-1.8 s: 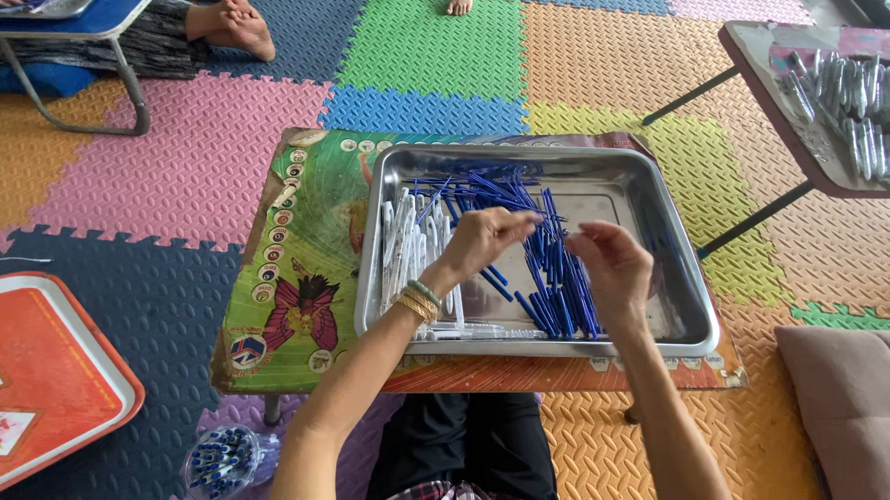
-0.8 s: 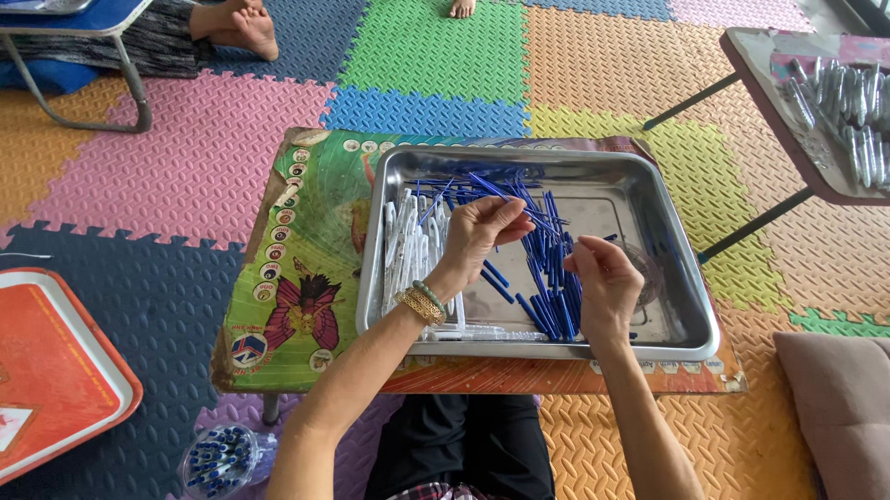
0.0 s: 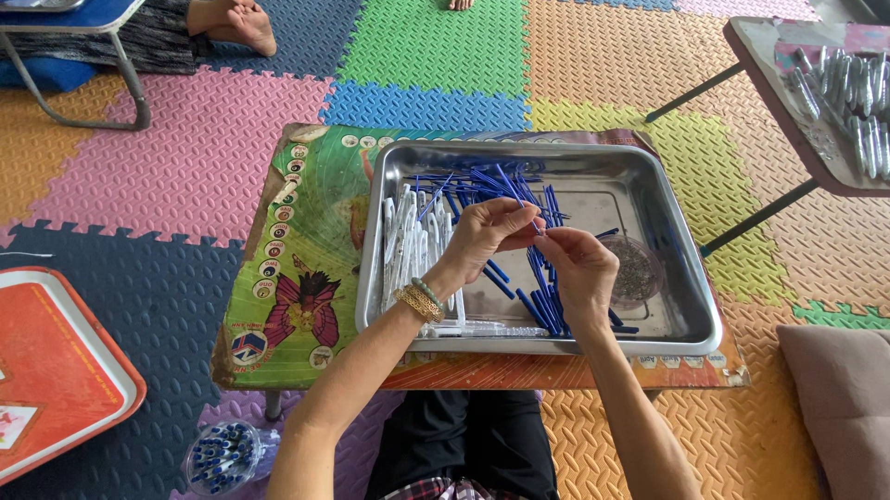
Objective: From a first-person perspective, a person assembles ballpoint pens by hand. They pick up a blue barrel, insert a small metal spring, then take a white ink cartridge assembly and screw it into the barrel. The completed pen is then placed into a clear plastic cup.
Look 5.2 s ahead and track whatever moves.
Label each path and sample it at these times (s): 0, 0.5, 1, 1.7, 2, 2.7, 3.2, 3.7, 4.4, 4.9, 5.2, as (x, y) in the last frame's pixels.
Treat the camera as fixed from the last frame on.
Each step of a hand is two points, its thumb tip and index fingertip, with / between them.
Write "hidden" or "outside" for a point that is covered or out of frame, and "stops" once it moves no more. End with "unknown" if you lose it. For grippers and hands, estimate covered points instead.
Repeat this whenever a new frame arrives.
thin blue ink refill: (516, 196) (478, 170) (467, 164) (465, 163) (485, 166) (498, 231) hidden hidden hidden hidden hidden
white and clear pen barrel: hidden hidden (486, 258) (523, 231) (517, 222) (500, 194) (528, 218) (534, 227) (535, 229) stops
left hand: (536, 213)/(540, 206) (490, 176)/(493, 166) (476, 165)/(478, 157) (472, 162)/(473, 153) (503, 181)/(503, 169) (508, 190)/(509, 167) (531, 219)/(542, 196) (533, 237)/(545, 212) (533, 237)/(551, 213) (537, 237)/(555, 217) (537, 234)/(556, 221)
right hand: (538, 238)/(546, 229) (479, 264)/(475, 259) (499, 276)/(491, 264) (541, 263)/(535, 246) (530, 259)/(524, 239) (500, 273)/(501, 265) (596, 200)/(601, 171) (609, 190)/(616, 173) (610, 204)/(610, 182) (609, 210)/(601, 191) (599, 209)/(605, 190)

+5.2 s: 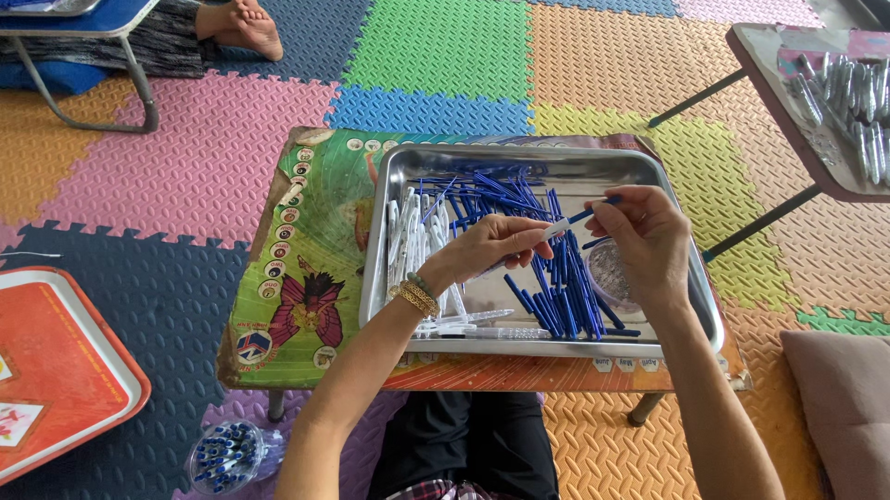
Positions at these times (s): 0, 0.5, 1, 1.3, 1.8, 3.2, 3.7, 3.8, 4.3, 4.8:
white and clear pen barrel: (541, 235) (540, 233) (540, 233) (539, 232) (534, 228) (528, 226) (529, 220) (531, 219) (534, 230) (537, 234)
blue pen tube: (592, 210) (588, 206) (587, 207) (586, 207) (580, 200) (563, 201) (559, 204) (560, 203) hidden hidden
left hand: (538, 236)/(557, 223) (535, 230)/(555, 221) (536, 229)/(555, 220) (534, 229)/(554, 218) (533, 224)/(550, 217) (526, 224)/(544, 212) (526, 220)/(541, 211) (526, 219)/(541, 210) (528, 230)/(541, 222) (532, 238)/(542, 222)
right hand: (599, 211)/(605, 192) (600, 198)/(597, 186) (599, 198)/(598, 184) (602, 198)/(599, 186) (594, 187)/(592, 169) (578, 190)/(568, 179) (566, 197)/(567, 196) (567, 193)/(565, 190) (562, 216)/(556, 209) (559, 213)/(580, 205)

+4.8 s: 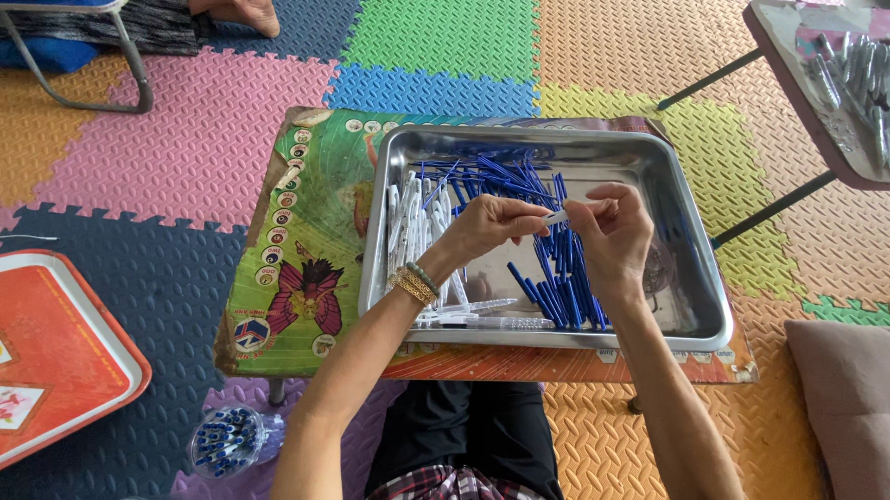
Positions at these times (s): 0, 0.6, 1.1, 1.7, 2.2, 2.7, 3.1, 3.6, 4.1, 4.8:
white and clear pen barrel: (544, 222) (524, 226) (396, 132) (164, 455) hidden hidden hidden hidden hidden hidden
left hand: (538, 226)/(548, 209) (540, 215)/(559, 216) (410, 140)/(434, 141) (157, 436)/(148, 439) (219, 428)/(189, 417) (237, 324)/(220, 305) (491, 255)/(496, 250) (488, 240)/(491, 232) (519, 208)/(522, 199) (526, 191)/(523, 190)
right hand: (567, 200)/(590, 192) (581, 183)/(583, 176) (568, 227)/(569, 222) (544, 245)/(543, 243) (534, 257)/(534, 259) (514, 284)/(520, 266) (497, 313)/(499, 301) (530, 268)/(528, 256) (564, 213)/(557, 201) (610, 264)/(613, 257)

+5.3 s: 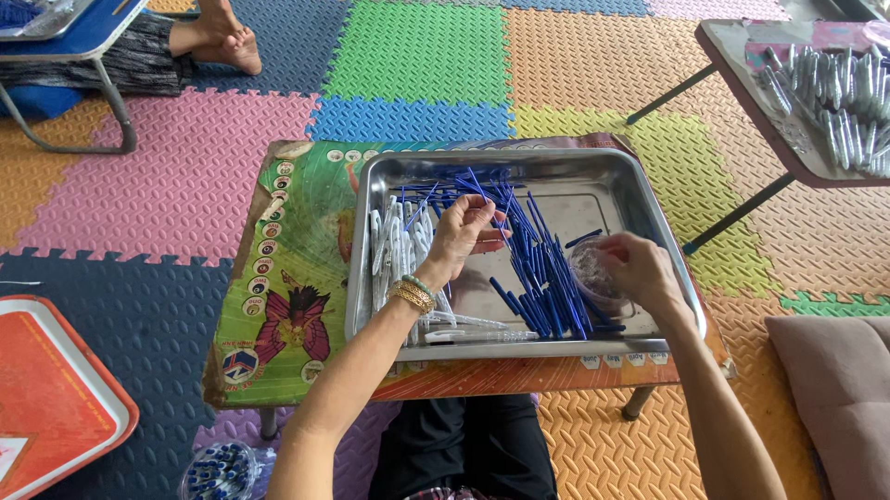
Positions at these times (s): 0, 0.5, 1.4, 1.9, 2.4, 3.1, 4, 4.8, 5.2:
thin blue ink refill: (489, 204) (488, 205) (489, 205) (493, 203) (496, 202) (447, 171) (492, 249) (472, 261) (474, 268)
white and clear pen barrel: (464, 321) (464, 321) (464, 321) (464, 321) (464, 321) (513, 242) (489, 212) (487, 223) (497, 233)
blue pen tube: hidden hidden hidden hidden hidden hidden hidden (536, 255) (550, 238)
left hand: (493, 202)/(491, 205) (489, 200)/(487, 200) (492, 199)/(491, 196) (495, 200)/(496, 197) (505, 207)/(504, 202) (447, 172)/(448, 161) (493, 204)/(489, 173) (495, 209)/(502, 185) (508, 223)/(516, 205)
right hand: (600, 260)/(595, 244) (595, 259)/(593, 243) (521, 259)/(519, 244) (524, 259)/(521, 247) (518, 243)/(524, 229) (536, 278)/(535, 262) (502, 296)/(509, 276) (536, 261)/(541, 226) (562, 224)/(563, 214)

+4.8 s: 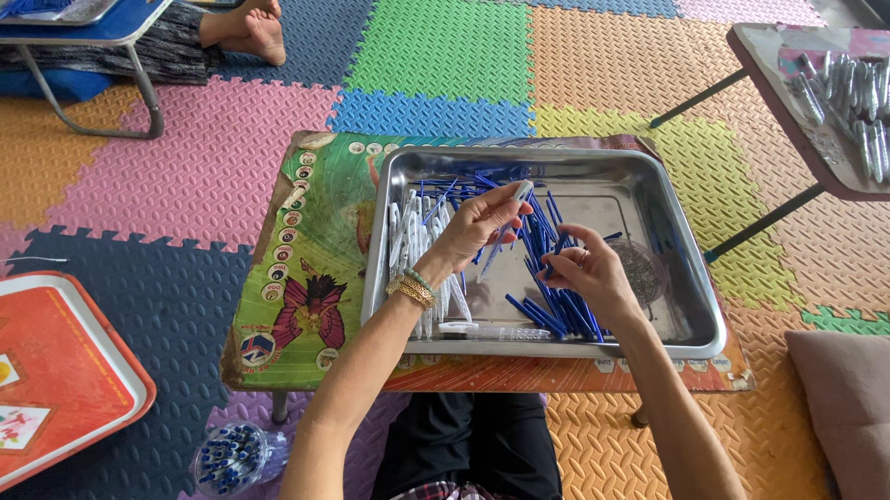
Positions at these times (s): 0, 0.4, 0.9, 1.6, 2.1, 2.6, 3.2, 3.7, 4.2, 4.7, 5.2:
white and clear pen barrel: (508, 219) (517, 230) (524, 235) (536, 243) (539, 240) (537, 235) (364, 184) (124, 433) (226, 461) hidden hidden
blue pen tube: (555, 254) (571, 237) (593, 203) (579, 214) (575, 217) hidden hidden hidden hidden hidden hidden
left hand: (516, 205)/(525, 182) (529, 220)/(538, 202) (535, 235)/(548, 213) (538, 241)/(557, 222) (538, 235)/(556, 224) (537, 230)/(554, 220) (360, 188)/(374, 162) (111, 413)/(64, 394) (238, 442)/(215, 432) (225, 404)/(170, 397) (475, 253)/(483, 246)
right hand: (555, 260)/(561, 225) (584, 224)/(585, 214) (609, 194)/(616, 191) (598, 195)/(585, 191) (581, 206)/(587, 197) (567, 213)/(573, 200) (571, 257)/(568, 248) (556, 270)/(553, 262) (535, 303)/(535, 292) (535, 308)/(534, 291) (537, 289)/(538, 276)

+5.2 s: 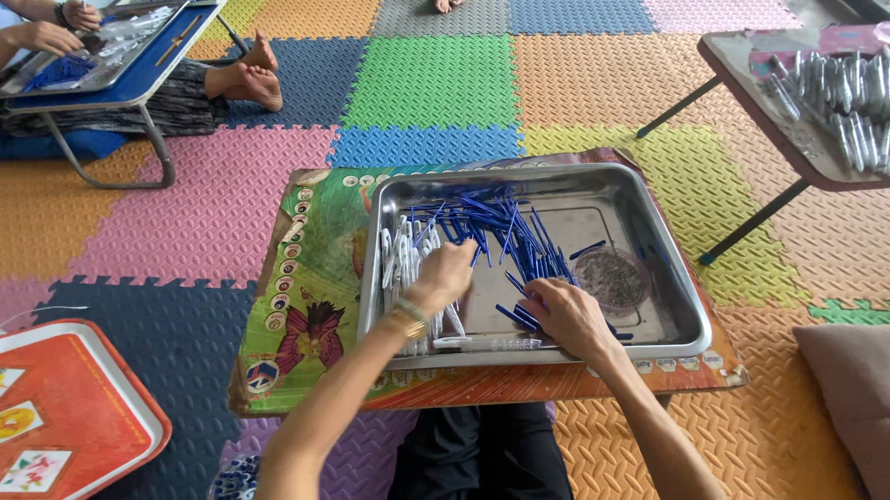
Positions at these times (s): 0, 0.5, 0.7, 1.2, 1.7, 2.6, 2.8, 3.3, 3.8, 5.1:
left hand: (463, 273)/(469, 266) (458, 269)/(459, 258) (456, 268)/(458, 270) (480, 258)/(482, 227) (516, 255)/(507, 250) (521, 215)/(516, 209) (515, 199)/(513, 202) (516, 201)/(515, 201) (517, 202)/(516, 202) (529, 211)/(527, 203)
right hand: (522, 303)/(523, 291) (577, 282)/(577, 266) (579, 284)/(579, 267) (603, 275)/(590, 259) (589, 284)/(592, 277) (588, 273)/(593, 265) (586, 263)/(592, 255) (569, 259)/(571, 252) (570, 259)/(569, 253) (542, 256)/(547, 245)

